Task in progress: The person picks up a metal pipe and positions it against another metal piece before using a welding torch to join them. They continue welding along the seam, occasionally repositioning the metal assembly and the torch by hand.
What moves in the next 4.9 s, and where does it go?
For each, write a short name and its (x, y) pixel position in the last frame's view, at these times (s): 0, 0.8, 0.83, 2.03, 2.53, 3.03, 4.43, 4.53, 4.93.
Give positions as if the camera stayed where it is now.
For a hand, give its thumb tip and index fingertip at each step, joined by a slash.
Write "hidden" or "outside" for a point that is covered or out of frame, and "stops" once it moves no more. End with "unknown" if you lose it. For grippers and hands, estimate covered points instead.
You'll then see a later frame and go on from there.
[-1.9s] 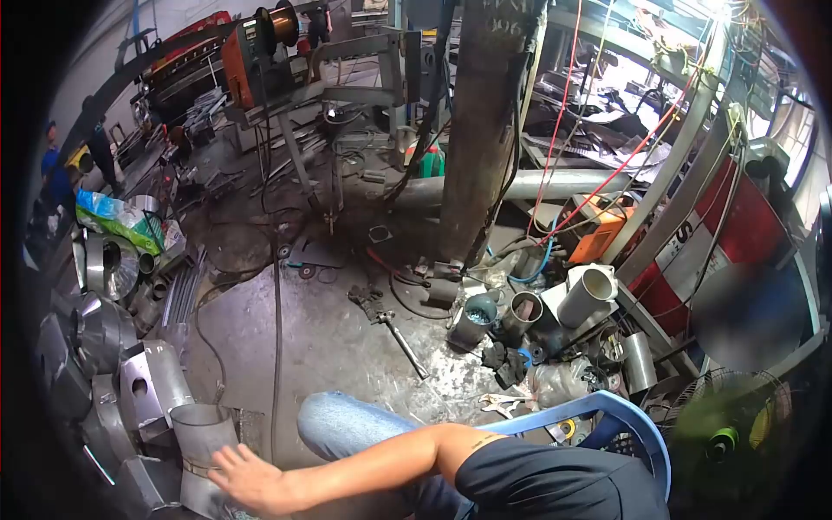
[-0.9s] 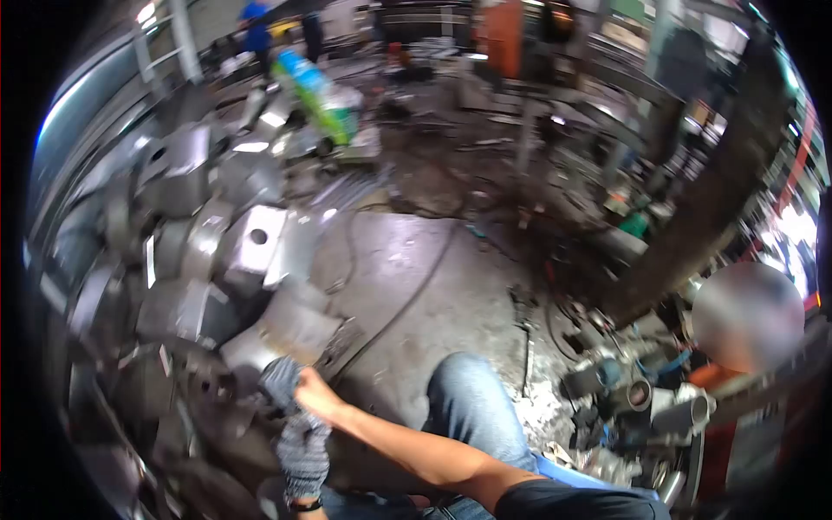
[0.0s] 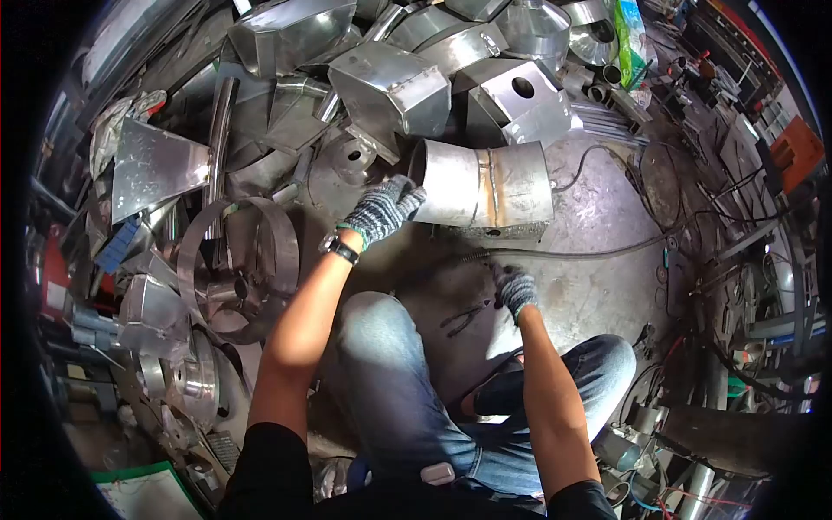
MIG welding torch: (435, 270) (430, 269) (425, 275) (760, 273) (529, 261) (584, 264) (605, 175) (549, 200) (520, 209)
left hand: (422, 200)/(415, 192) (427, 192)/(428, 198) (427, 192)/(427, 198) (498, 185)/(499, 182) (558, 239)/(550, 232) (530, 162)/(527, 166) (584, 281)/(578, 254) (565, 301)/(569, 282) (510, 210)/(515, 204)
right hand: (496, 289)/(497, 270) (434, 272)/(436, 266) (434, 275)/(437, 270) (631, 250)/(646, 242) (517, 264)/(537, 227) (545, 267)/(554, 222) (530, 184)/(562, 177) (520, 210)/(549, 165) (519, 204)/(517, 189)

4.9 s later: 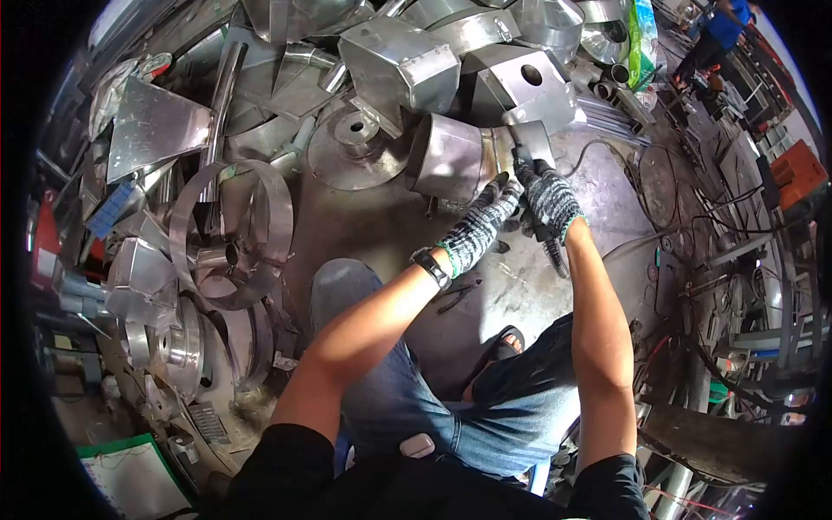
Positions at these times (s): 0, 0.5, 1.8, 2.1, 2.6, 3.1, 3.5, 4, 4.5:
MIG welding torch: (526, 175) (510, 174) stops
left hand: (513, 184)/(517, 180) (513, 191)/(522, 181) (518, 196)/(513, 176) (514, 190)/(518, 176) (521, 197)/(525, 180) (516, 201)/(518, 182) (517, 200)/(515, 180) (517, 202)/(515, 182) (520, 208)/(519, 189)
right hand: (521, 180)/(520, 167) (498, 187)/(498, 160) (486, 191)/(500, 174) (490, 194)/(498, 170) (486, 206)/(500, 172) (495, 195)/(500, 178) (496, 189)/(498, 170) (496, 189)/(498, 176) (495, 199)/(499, 171)

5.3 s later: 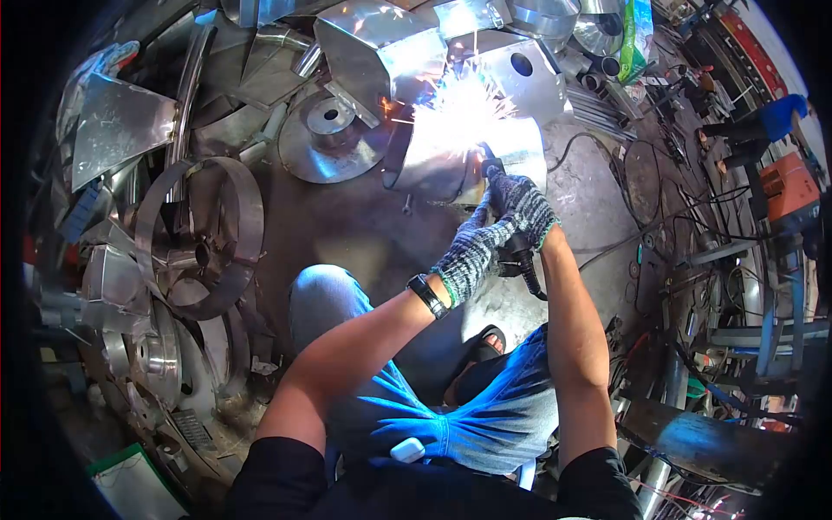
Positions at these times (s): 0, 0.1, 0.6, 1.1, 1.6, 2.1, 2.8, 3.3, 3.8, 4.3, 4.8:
right hand: (480, 208)/(490, 178) (480, 209)/(490, 179) (479, 216)/(490, 178) (477, 210)/(492, 177) (483, 211)/(493, 185) (476, 216)/(490, 183) (486, 206)/(492, 185) (487, 210)/(492, 190) stops

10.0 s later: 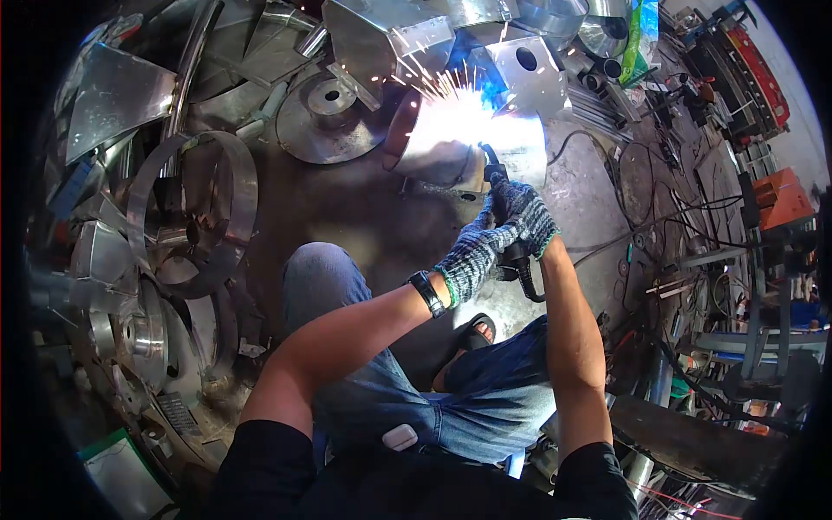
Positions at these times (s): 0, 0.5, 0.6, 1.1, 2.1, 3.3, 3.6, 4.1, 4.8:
MIG welding torch: (499, 185) (500, 186) (499, 186) (498, 187) (496, 188) (530, 178) (557, 209) (560, 217) (491, 182)
left hand: (516, 223)/(518, 197) (518, 223)/(520, 198) (518, 224)/(520, 198) (514, 229)/(511, 199) (495, 226)/(518, 231) unknown
right hand: (479, 217)/(494, 182) (477, 224)/(494, 182) (476, 223)/(494, 181) (477, 225)/(489, 176) (475, 185)/(482, 190) (518, 202)/(529, 195) (542, 233)/(560, 218) (551, 234)/(545, 217) (483, 210)/(494, 193)

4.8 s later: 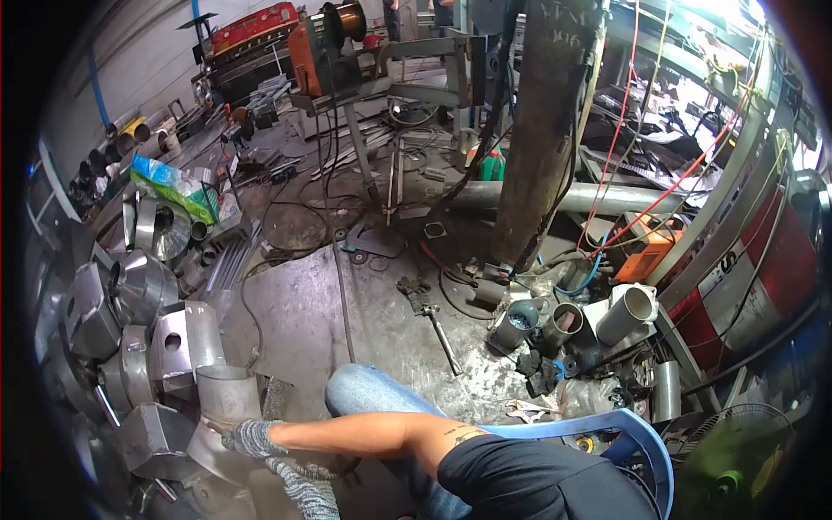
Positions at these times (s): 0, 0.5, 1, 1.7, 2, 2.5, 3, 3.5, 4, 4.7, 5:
right hand: (250, 447)/(239, 435) (247, 449)/(241, 445) (222, 446)/(244, 449) (246, 449)/(226, 438) (236, 445)/(214, 440) (242, 456)/(236, 447) (226, 448)/(248, 450) (222, 450)/(247, 456) (233, 450)/(253, 448) (249, 451)/(247, 444) (265, 447)/(242, 436)

